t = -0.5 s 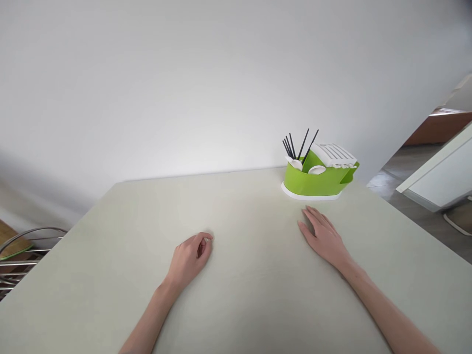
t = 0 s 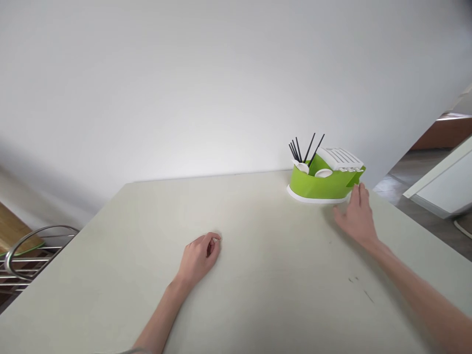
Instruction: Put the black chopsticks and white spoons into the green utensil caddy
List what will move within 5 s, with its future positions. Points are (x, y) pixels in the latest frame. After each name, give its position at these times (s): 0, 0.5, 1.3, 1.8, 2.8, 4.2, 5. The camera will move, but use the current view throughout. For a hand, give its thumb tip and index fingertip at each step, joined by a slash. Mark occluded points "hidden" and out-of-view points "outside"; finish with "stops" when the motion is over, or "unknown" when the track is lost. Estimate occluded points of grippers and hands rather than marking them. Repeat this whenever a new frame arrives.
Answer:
green utensil caddy: (324, 179) (323, 181) (299, 196) (295, 203) (307, 210) stops
bunch of black chopsticks: (302, 153) (299, 154) (265, 173) (258, 179) (251, 182) (157, 212) (179, 263)
left hand: (217, 242)/(219, 243) (219, 241)/(221, 242) (237, 232)/(238, 234) (240, 229)/(240, 231) (259, 133)/(243, 145) (151, 163)/(127, 185) (197, 228)/(186, 246)
right hand: (334, 204)/(354, 186) (331, 209)/(343, 186) (315, 236)/(324, 202) (320, 255)/(325, 217) (360, 267)/(344, 259) (358, 272)/(343, 268) (361, 275)/(345, 270)

